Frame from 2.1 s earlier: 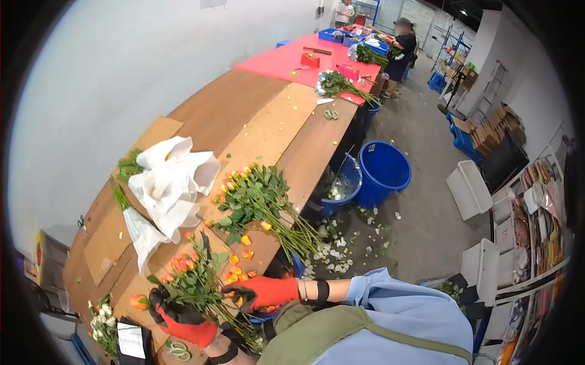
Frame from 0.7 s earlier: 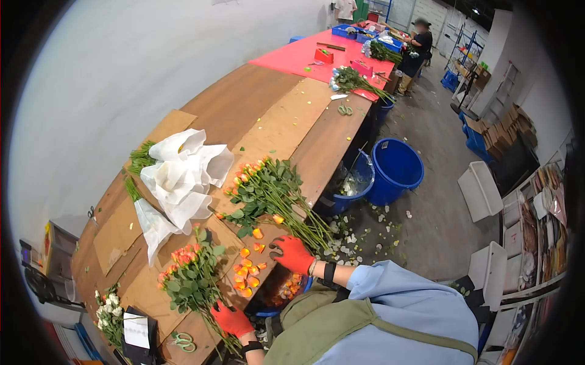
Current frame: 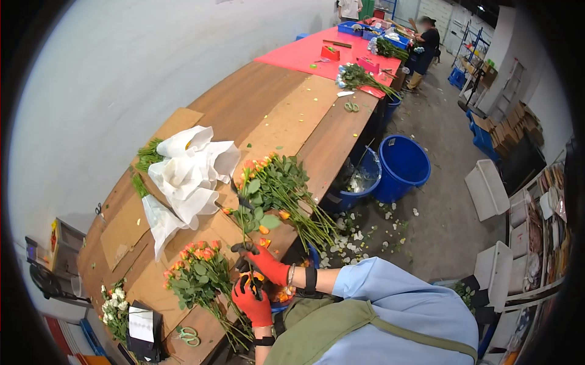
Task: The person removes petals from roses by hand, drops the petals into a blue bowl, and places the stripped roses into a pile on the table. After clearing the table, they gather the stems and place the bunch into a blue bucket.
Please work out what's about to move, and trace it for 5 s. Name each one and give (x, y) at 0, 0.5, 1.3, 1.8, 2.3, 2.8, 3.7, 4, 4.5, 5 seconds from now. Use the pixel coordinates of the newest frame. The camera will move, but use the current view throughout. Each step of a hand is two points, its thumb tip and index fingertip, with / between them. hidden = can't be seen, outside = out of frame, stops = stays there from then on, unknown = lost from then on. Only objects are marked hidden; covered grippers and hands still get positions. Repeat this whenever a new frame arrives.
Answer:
orange rose with leafy stem: (244, 228) (235, 207) (233, 267) (244, 274) (251, 271) (251, 269) (248, 268) (243, 270) stops
black strip: (240, 197) (250, 228) (270, 282) (277, 295) (285, 298) hidden hidden hidden hidden hidden
left hand: (260, 289)/(251, 280) (236, 284)/(225, 276) (214, 281)/(208, 278) (252, 285)/(240, 280) (259, 282)/(250, 277) (251, 283)/(237, 275) stops
right hand: (241, 252)/(236, 247) (273, 245)/(270, 232) (300, 280)/(287, 269) (250, 281)/(238, 263) (254, 276)/(249, 267) (246, 284)/(238, 263) (252, 270)/(237, 253) (242, 277)/(236, 261) (244, 269)/(240, 257) (244, 268)/(241, 258)

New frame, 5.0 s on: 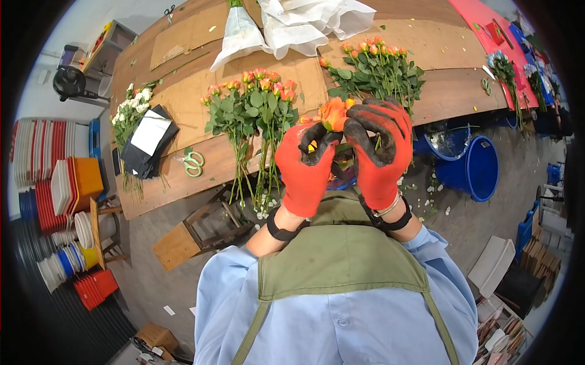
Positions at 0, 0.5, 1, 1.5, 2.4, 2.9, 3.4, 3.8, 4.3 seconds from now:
orange rose with leafy stem: (335, 126) (326, 124) (336, 133) (337, 134) (373, 70) (370, 77) stops
orange rose with leafy stem: hidden hidden hidden hidden hidden hidden (296, 121) (293, 127) (297, 136)
black strip: hidden hidden hidden hidden (349, 55) (356, 65) stops
loose orange petals: (313, 130) (313, 130) (313, 130) (313, 130) (313, 130) (326, 122) (325, 118) (315, 141) (321, 151)
left hand: (333, 144)/(320, 128) (316, 136)/(300, 125) (323, 145)/(314, 129) (321, 155)/(326, 138) (273, 129)/(271, 118) (318, 145)/(309, 119) (318, 144)/(313, 123) (295, 154)/(288, 145) (295, 161)/(293, 155)
right hand: (349, 128)/(360, 114) (353, 153)/(352, 140) (352, 133)/(352, 105) (359, 138)/(360, 113) (393, 123)/(394, 104) (380, 111)/(378, 103) (332, 117)/(336, 97) (318, 156)/(313, 138) (321, 173)/(311, 154)

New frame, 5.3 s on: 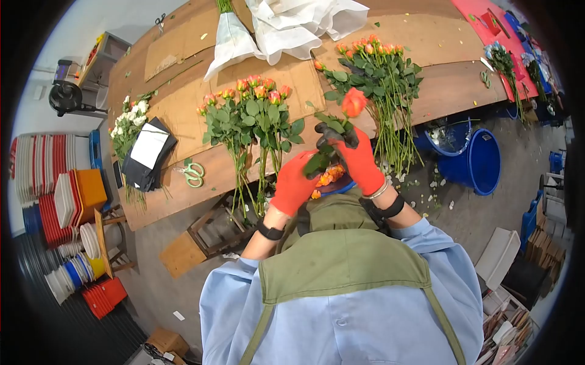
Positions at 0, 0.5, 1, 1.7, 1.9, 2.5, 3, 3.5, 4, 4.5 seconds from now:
orange rose with leafy stem: (336, 130) (330, 137) (317, 137) (330, 143) (333, 142) (316, 144) (304, 140) (316, 145) stops
left hand: (320, 175)/(319, 153) (326, 152)/(317, 124) (315, 150)/(303, 134) (325, 160)/(317, 141) (319, 159)/(311, 143) (324, 160)/(305, 141) (317, 154)/(294, 134) (318, 159)/(298, 140) (324, 154)/(302, 138) (322, 160)/(298, 141)
right hand: (330, 141)/(329, 121) (323, 163)/(323, 137) (350, 147)/(355, 113) (362, 142)/(353, 125) (368, 132)/(357, 122) (334, 152)/(337, 125) (358, 138)/(356, 109) (321, 151)/(331, 127) (376, 139)/(371, 118) (323, 152)/(335, 130)

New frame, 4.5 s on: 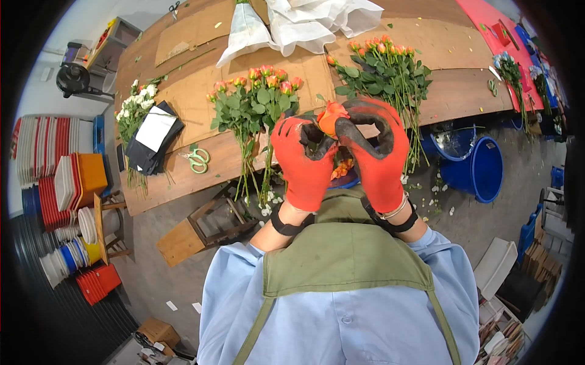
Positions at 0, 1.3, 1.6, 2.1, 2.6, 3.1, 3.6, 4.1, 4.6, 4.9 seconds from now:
orange rose with leafy stem: hidden hidden hidden hidden (393, 68) (374, 86) (311, 102) (285, 107) (399, 83) hidden
orange rose with leafy stem: (332, 130) (376, 86) (377, 86) (374, 81) hidden hidden hidden hidden hidden hidden
black strip: (363, 64) (363, 64) (363, 64) (363, 64) (397, 42) (390, 68) (378, 132) hidden hidden hidden
left hand: (334, 146)/(313, 124) (296, 157)/(278, 150) (289, 163)/(276, 150) (287, 164)/(275, 152) (309, 140)/(294, 121) (376, 103)/(377, 101) (320, 108)/(324, 107) (292, 103)/(293, 105) (301, 150)/(292, 136) (293, 155)/(280, 142)
right hand: (339, 133)/(352, 112) (385, 116)/(393, 101) (389, 111)/(394, 99) (390, 67)/(393, 62) (411, 60)/(405, 55) (403, 96)/(397, 89) (406, 140)/(396, 136) (345, 165)/(336, 150) (407, 118)/(418, 103) (337, 126)/(339, 102)

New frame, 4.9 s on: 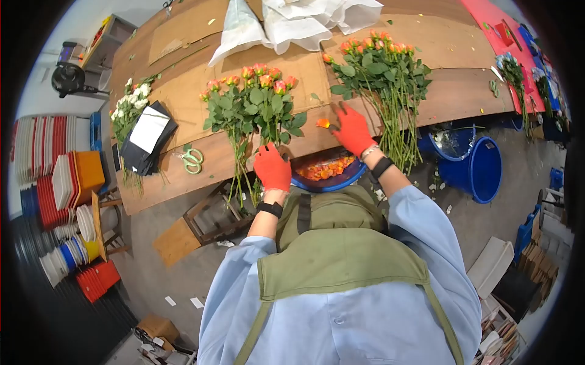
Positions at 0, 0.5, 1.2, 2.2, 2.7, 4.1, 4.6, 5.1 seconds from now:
orange rose with leafy stem: hidden (275, 124) (296, 109) (301, 121) (323, 133) (311, 128) (317, 135) (310, 135)
left hand: (286, 157)/(272, 144) (280, 169)/(271, 160) (286, 172)/(269, 151) (287, 128)/(270, 117) (321, 153)/(308, 133) (307, 143)/(294, 130) (322, 149)/(303, 132) (313, 149)/(291, 131)
right hand: (332, 128)/(334, 103) (321, 166)/(319, 153) (293, 125)/(294, 122) (342, 163)/(335, 138) (339, 145)/(347, 116) (366, 134)/(358, 116) (337, 144)/(346, 115) (346, 146)/(353, 108)

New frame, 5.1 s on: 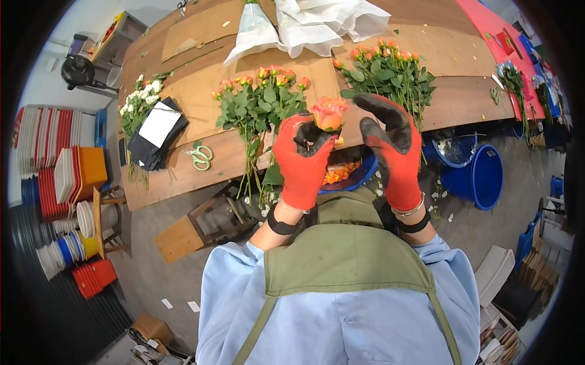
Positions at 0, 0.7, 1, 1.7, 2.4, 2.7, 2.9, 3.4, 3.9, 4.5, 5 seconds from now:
orange rose with leafy stem: (327, 128) (314, 118) (241, 103) (398, 92) hidden hidden hidden hidden hidden hidden hidden
orange rose with leafy stem: hidden hidden hidden (287, 117) (368, 109) (343, 125) (339, 131) (341, 129) (340, 131) (344, 132) (321, 122)
left hand: (331, 138)/(312, 121) (314, 124)/(302, 114) (202, 89)/(206, 75) (293, 157)/(279, 147) (327, 165)/(329, 146) (333, 140)/(329, 107) (341, 141)/(330, 118) (338, 146)/(327, 124) (337, 148)/(327, 126) (340, 151)/(330, 127) (327, 137)/(308, 118)
right hand: (367, 130)/(372, 98) (354, 155)/(356, 132) (328, 164)/(327, 117) (403, 126)/(420, 114) (355, 123)/(349, 111) (336, 153)/(339, 142) (336, 166)/(339, 150) (352, 142)/(369, 108) (384, 117)/(373, 109) (357, 139)/(368, 112) (387, 136)/(383, 104)

